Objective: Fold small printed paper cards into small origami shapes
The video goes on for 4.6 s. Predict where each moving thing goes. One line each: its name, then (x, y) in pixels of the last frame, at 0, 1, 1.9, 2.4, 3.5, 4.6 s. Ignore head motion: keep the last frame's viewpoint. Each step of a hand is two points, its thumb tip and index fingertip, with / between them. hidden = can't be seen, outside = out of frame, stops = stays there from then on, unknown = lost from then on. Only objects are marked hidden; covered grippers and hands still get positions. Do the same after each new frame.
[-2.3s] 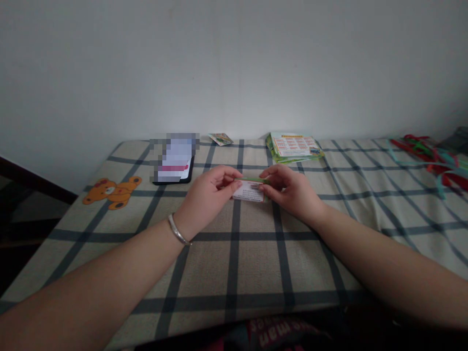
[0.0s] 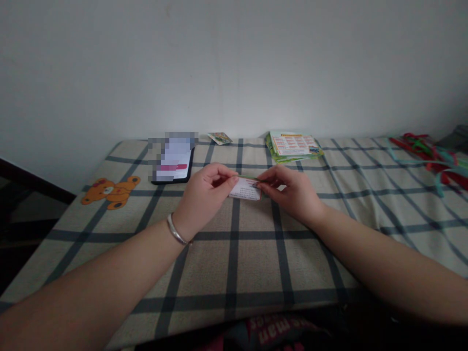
small green and white printed paper card: (245, 188) (254, 185) (254, 186) (252, 192) (249, 187) (248, 196)
left hand: (240, 179)/(236, 178) (245, 187)/(243, 188) (244, 184)/(240, 189) (249, 189)/(249, 188) (241, 183)/(239, 174) (240, 189)/(240, 189)

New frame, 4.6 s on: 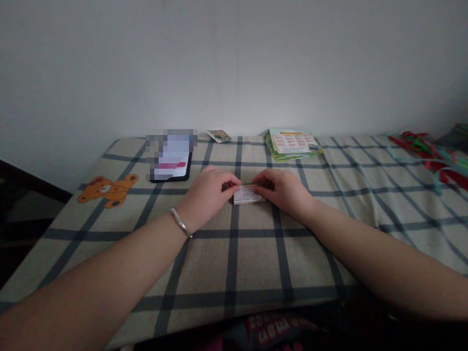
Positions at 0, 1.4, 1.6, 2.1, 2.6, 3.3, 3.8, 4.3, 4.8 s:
left hand: (239, 187)/(240, 187) (238, 190)/(239, 194) (231, 197)/(238, 200) (229, 209)/(241, 204) (231, 226)/(241, 207) (227, 217)/(239, 210) stops
right hand: (255, 189)/(254, 186) (256, 191)/(249, 194) (260, 193)/(250, 196) (262, 205)/(251, 202) (261, 208)/(250, 204) (264, 213)/(244, 207) (261, 212)/(244, 208) (264, 208)/(250, 208) (271, 205)/(258, 210)

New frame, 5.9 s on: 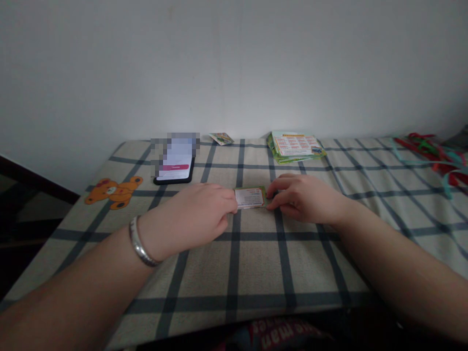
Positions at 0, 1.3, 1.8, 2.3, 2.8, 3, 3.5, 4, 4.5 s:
left hand: (228, 213)/(232, 216) (240, 199)/(242, 191) (242, 193)/(247, 187) (240, 194)/(242, 186) (238, 192)/(242, 188) (240, 197)/(245, 196) (244, 211)/(249, 213) (246, 212)/(254, 212) (246, 212)/(254, 213)
right hand: (281, 206)/(268, 213) (265, 192)/(258, 181) (272, 188)/(269, 190) (264, 209)/(252, 202) (265, 213)/(256, 212) (272, 209)/(261, 211) (273, 205)/(264, 206) (269, 195)/(265, 195) (263, 191)/(264, 194)

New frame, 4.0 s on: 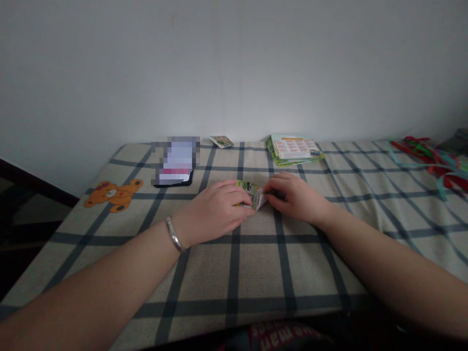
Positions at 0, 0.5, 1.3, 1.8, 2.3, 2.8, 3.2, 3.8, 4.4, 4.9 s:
small green and white printed paper card: (252, 195) (253, 195) (252, 193) (252, 191) (251, 187) (251, 187) (250, 187) stops
left hand: (246, 215)/(254, 215) (247, 215)/(254, 215) (250, 218)/(261, 212) (248, 213)/(256, 209) (245, 210)/(254, 200) (246, 212)/(254, 200) (243, 212)/(254, 200) (246, 215)/(251, 205) stops
right hand: (269, 198)/(265, 198) (263, 194)/(264, 196) (263, 196)/(264, 195) (265, 199)/(258, 197) (264, 197)/(258, 198) (263, 197)/(258, 198) (263, 196)/(258, 196) (265, 202)/(256, 202) (266, 205)/(253, 200) (270, 198)/(253, 199)

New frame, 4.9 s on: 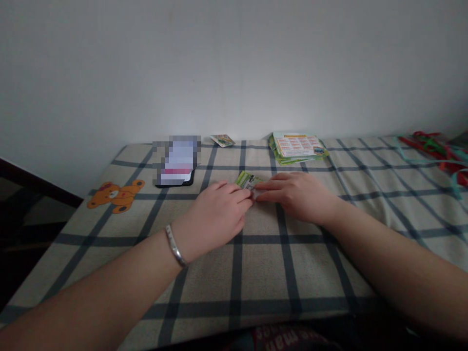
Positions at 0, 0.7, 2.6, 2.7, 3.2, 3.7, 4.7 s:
small green and white printed paper card: (249, 184) (253, 185) (253, 187) (254, 187) (255, 194) (258, 191) (259, 198)
left hand: (246, 213)/(253, 205) (243, 211)/(253, 205) (243, 207)/(249, 203) (245, 206)/(248, 204) (250, 205)/(247, 207) (247, 194)/(247, 196) (243, 197)/(249, 174)
right hand: (273, 198)/(256, 199) (285, 195)/(266, 199) (274, 194)/(267, 193) (273, 196)/(269, 194) (265, 206)/(266, 203) (266, 198)/(261, 195) (267, 194)/(265, 178)

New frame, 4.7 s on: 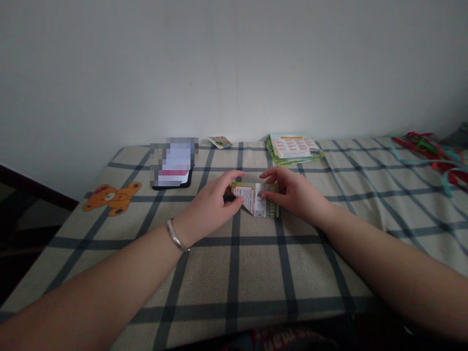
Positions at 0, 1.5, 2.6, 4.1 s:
left hand: (240, 198)/(245, 176) (240, 203)/(248, 199) (239, 212)/(253, 214) (244, 214)/(258, 210)
right hand: (263, 195)/(261, 179) (267, 202)/(257, 199) (263, 194)/(263, 197) (258, 192)/(261, 194)

